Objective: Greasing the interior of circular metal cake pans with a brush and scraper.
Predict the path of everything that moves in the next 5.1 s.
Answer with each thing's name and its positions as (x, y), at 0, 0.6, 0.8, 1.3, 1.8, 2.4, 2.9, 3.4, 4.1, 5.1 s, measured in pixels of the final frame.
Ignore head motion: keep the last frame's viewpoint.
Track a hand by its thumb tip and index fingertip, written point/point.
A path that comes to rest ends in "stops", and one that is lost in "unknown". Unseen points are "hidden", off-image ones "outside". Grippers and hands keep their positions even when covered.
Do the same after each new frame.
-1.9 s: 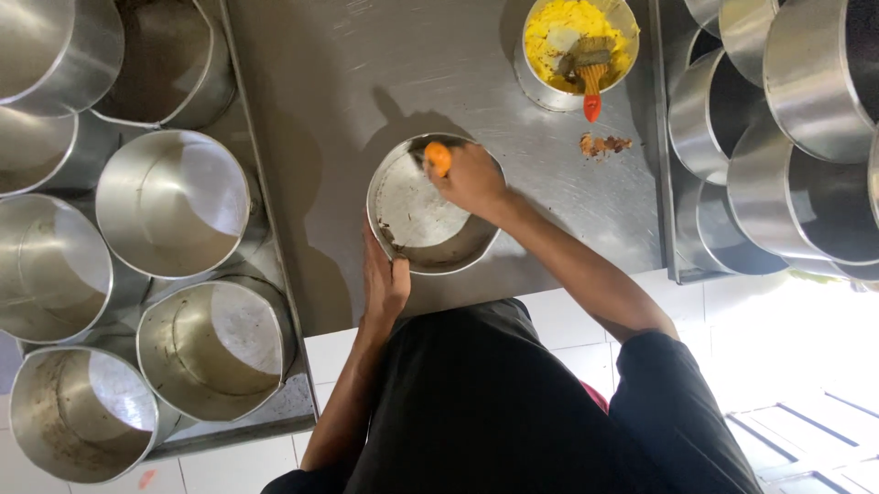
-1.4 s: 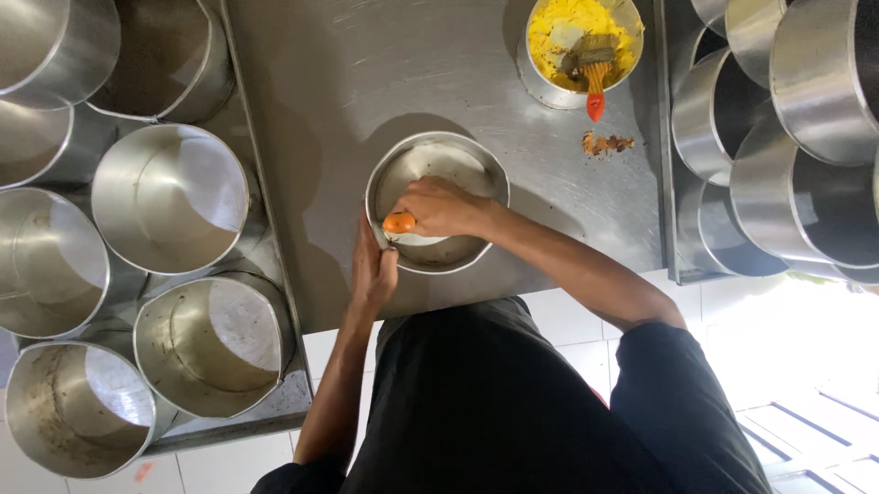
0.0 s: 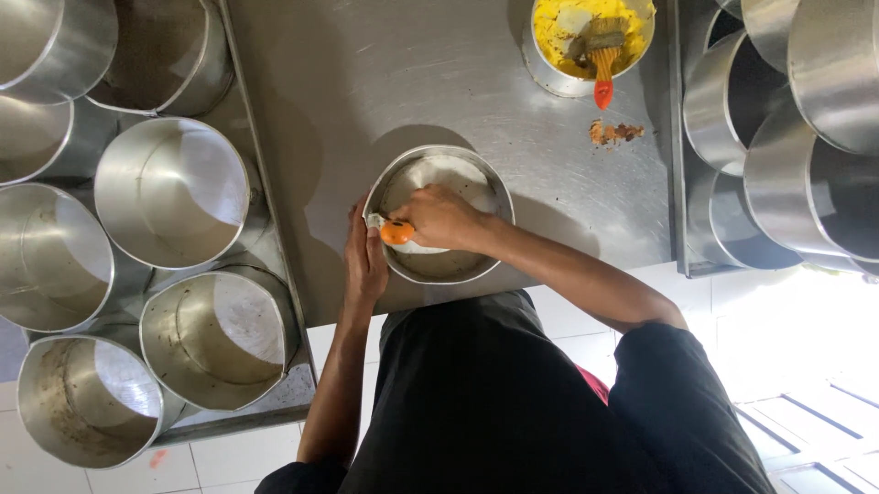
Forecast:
round metal cake pan: (439, 214) (438, 214) (437, 213) (437, 216) (443, 220) (422, 140) (430, 139) (449, 130) (397, 130) (465, 111)
orange-handled metal scraper: (390, 231) (389, 235) (400, 244) (402, 259) (429, 260) (516, 173) (518, 189) (508, 209) (467, 221) (499, 217)
left hand: (371, 223)/(371, 192) (371, 224)/(371, 193) (370, 222)/(370, 192) (370, 222)/(373, 192) (389, 188)/(380, 180) (377, 171)/(355, 137) (401, 189)/(367, 150) (425, 205)/(378, 157) (387, 218)/(318, 170) (437, 209)/(370, 146)
right hand: (408, 230)/(401, 231) (403, 238)/(416, 238) (415, 247)/(413, 245) (414, 248)/(410, 250) (433, 269)/(447, 258) (509, 195)/(503, 169) (507, 197)/(501, 175) (487, 224)/(482, 199) (470, 224)/(441, 217) (485, 206)/(457, 206)

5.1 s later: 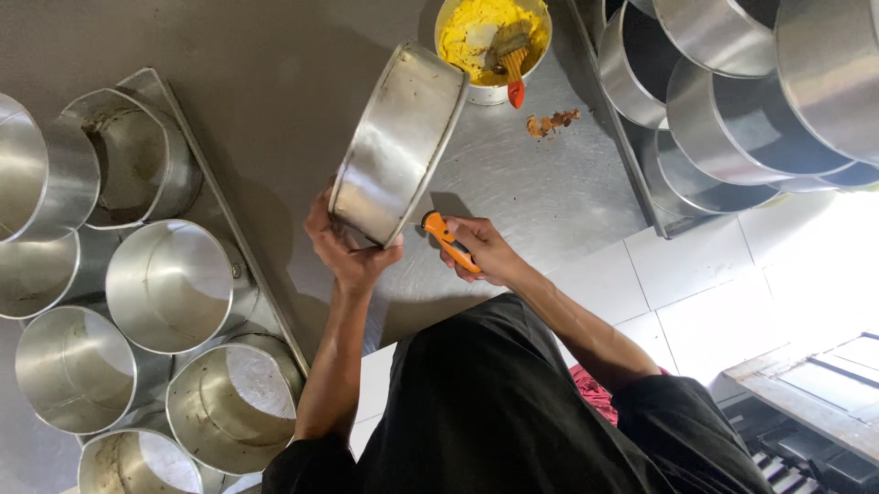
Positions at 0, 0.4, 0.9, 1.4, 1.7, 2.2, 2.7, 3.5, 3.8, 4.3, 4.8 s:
round metal cake pan: (398, 145) (341, 135) (315, 170) (335, 181) (336, 187) (345, 198) (387, 215) (406, 216) (402, 218) (406, 206) (401, 203)
orange-handled metal scraper: (434, 225) (461, 215) (592, 173) (598, 183) (551, 195) (593, 195) (561, 174) stops
pastry brush with red-tipped handle: (514, 65) (514, 65) (514, 65) (514, 65) (514, 65) (514, 65) (514, 65) (511, 24) (508, 33) (462, 152) (409, 243)
left hand: (402, 235)/(325, 198) (364, 235)/(290, 206) (285, 250)/(279, 218) (291, 256)/(298, 222) (294, 254)/(301, 221) (300, 249)/(308, 230) (330, 244)/(339, 237) (353, 243)/(352, 239) (348, 247)/(342, 245) (356, 234)/(361, 238) (349, 234)/(334, 212)
right hand: (450, 222)/(428, 229) (494, 223)/(482, 227) (607, 197)/(608, 175) (605, 204)/(599, 194) (564, 216)/(568, 203) (597, 216)/(611, 202) (550, 163)/(570, 117) (529, 39)/(517, 15) (525, 50)/(514, 31) (485, 138)/(482, 134) (420, 249)/(395, 245)

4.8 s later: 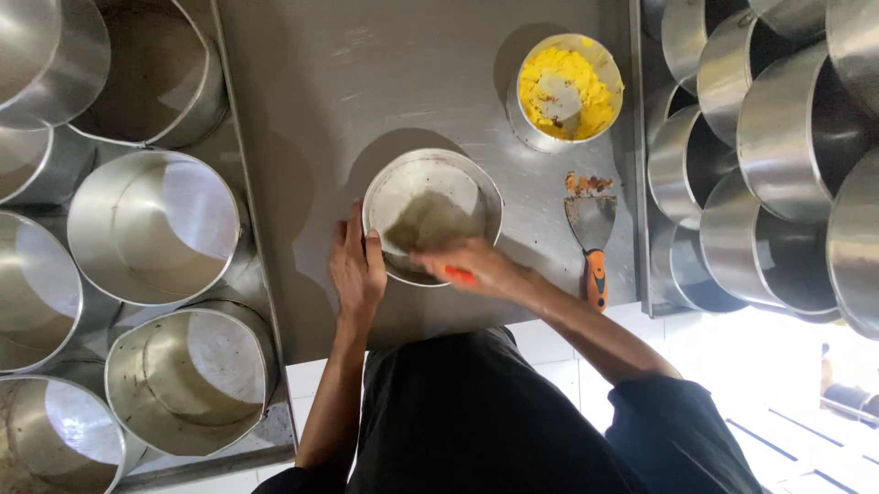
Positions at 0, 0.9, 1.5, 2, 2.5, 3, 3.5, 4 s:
round metal cake pan: (433, 217) (433, 214) (431, 214) (436, 207) (436, 207) (439, 211) (434, 207) (427, 195)
pastry brush with red-tipped handle: (433, 261) (415, 252) (450, 216) (458, 218) (454, 196) (409, 221) (445, 235) (466, 207)
left hand: (371, 231)/(359, 202) (370, 229)/(365, 194) (369, 226)/(363, 191) (375, 212)/(360, 204) (383, 232)/(372, 191) (389, 232)/(376, 190) (388, 231)/(366, 188) (385, 225)/(365, 174)
right hand: (435, 267)/(414, 257) (420, 267)/(404, 258) (448, 225)/(436, 216) (458, 231)/(446, 218) (454, 212)/(442, 191) (414, 232)/(398, 221) (441, 243)/(429, 246) (469, 224)/(462, 219)

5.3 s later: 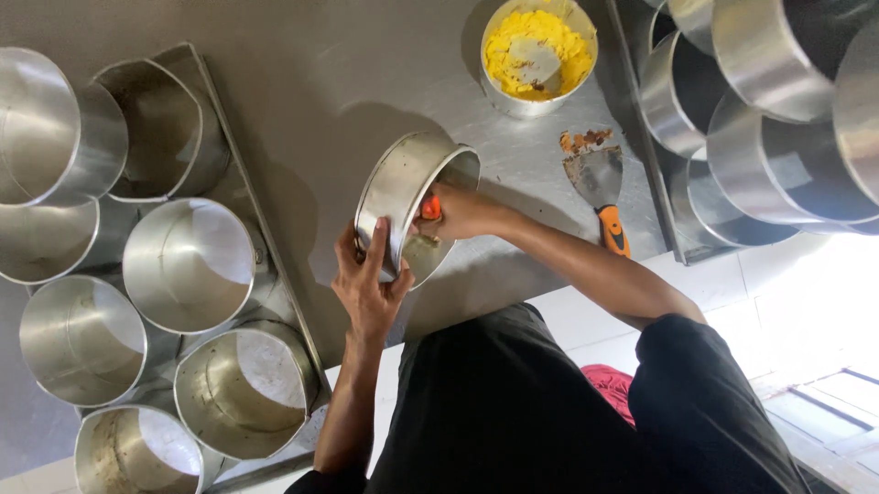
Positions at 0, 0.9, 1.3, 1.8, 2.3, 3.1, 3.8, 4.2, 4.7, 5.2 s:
round metal cake pan: (416, 209) (374, 210) (373, 208) (369, 213) (367, 211) (372, 208) (370, 210) (377, 210) (390, 205) (392, 202)
pastry brush with red-tipped handle: (429, 218) (417, 190) (383, 257) (430, 213) (394, 257) (403, 167) (395, 224) (415, 235) (424, 212) (439, 202)
left hand: (405, 260)/(381, 223) (360, 256)/(318, 228) (356, 260)/(311, 227) (351, 263)/(307, 234) (349, 259)/(305, 233) (362, 257)/(316, 233) (359, 284)/(320, 248) (365, 280)/(329, 248) (369, 259)/(346, 230) (380, 228)/(355, 182)
right hand: (413, 228)/(411, 202) (419, 203)/(409, 199) (391, 266)/(369, 254) (419, 225)/(411, 221) (399, 263)/(385, 258) (422, 164)/(404, 152) (398, 210)/(376, 221) (413, 226)/(402, 231) (421, 211)/(415, 207) (443, 210)/(435, 200)

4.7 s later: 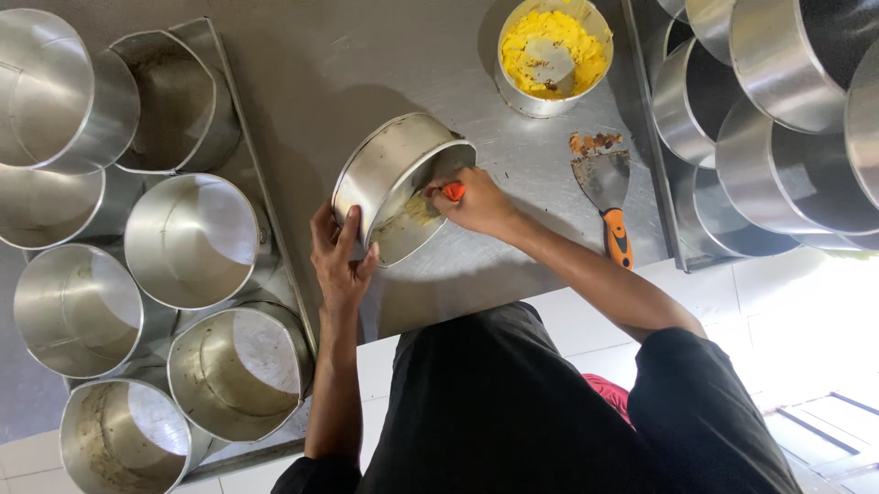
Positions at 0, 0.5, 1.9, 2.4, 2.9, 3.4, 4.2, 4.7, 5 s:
round metal cake pan: (402, 188) (406, 183) (451, 144) (459, 135) (456, 141) (461, 139) (441, 149) (422, 171) (435, 154)
pastry brush with red-tipped handle: (435, 198) (451, 189) (486, 157) (488, 157) (483, 169) (489, 175) (463, 182) (463, 188) (466, 190)
left hand: (378, 240)/(357, 209) (392, 208)/(370, 159) (444, 213)/(419, 140) (445, 191)/(438, 106) (456, 220)/(378, 156) (450, 213)/(405, 158) (432, 198)/(382, 130) (414, 229)/(361, 179) (416, 218)/(373, 170)
right hand: (433, 197)/(426, 192) (454, 197)/(446, 187) (480, 157)/(474, 152) (482, 159)/(471, 146) (484, 168)/(470, 158) (485, 172)/(472, 164) (465, 183)/(455, 176) (459, 188)/(447, 177) (462, 187)/(448, 182)

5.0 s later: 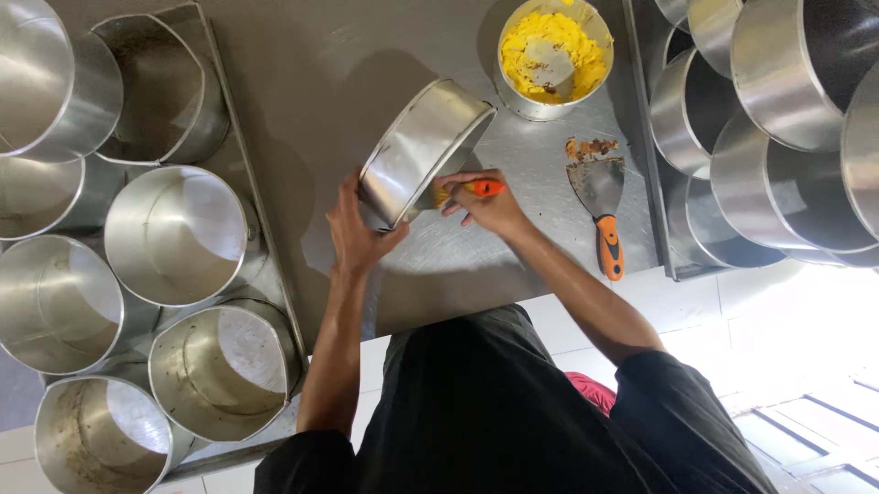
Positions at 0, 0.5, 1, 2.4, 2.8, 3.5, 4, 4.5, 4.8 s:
round metal cake pan: (426, 154) (437, 131) (410, 155) (424, 172) (417, 164) (408, 162) (404, 172) (415, 193) (417, 194)
pastry brush with red-tipped handle: (456, 191) (468, 164) (440, 145) (410, 159) (430, 128) (430, 133) (385, 200) (386, 201) (388, 176)
left hand: (405, 218)/(362, 169) (418, 190)/(383, 128) (390, 162)/(349, 111) (360, 184)/(354, 162) (361, 187)/(344, 162) (357, 197)/(338, 172) (343, 201)/(343, 181) (350, 203)/(357, 186) (356, 205)/(362, 189)
right hand: (453, 188)/(439, 182) (464, 161)/(459, 153) (438, 171)/(438, 164) (419, 147)/(409, 134) (450, 117)/(446, 101) (423, 137)/(413, 126) (375, 206)/(365, 205) (381, 202)/(373, 201) (383, 179)/(372, 178)

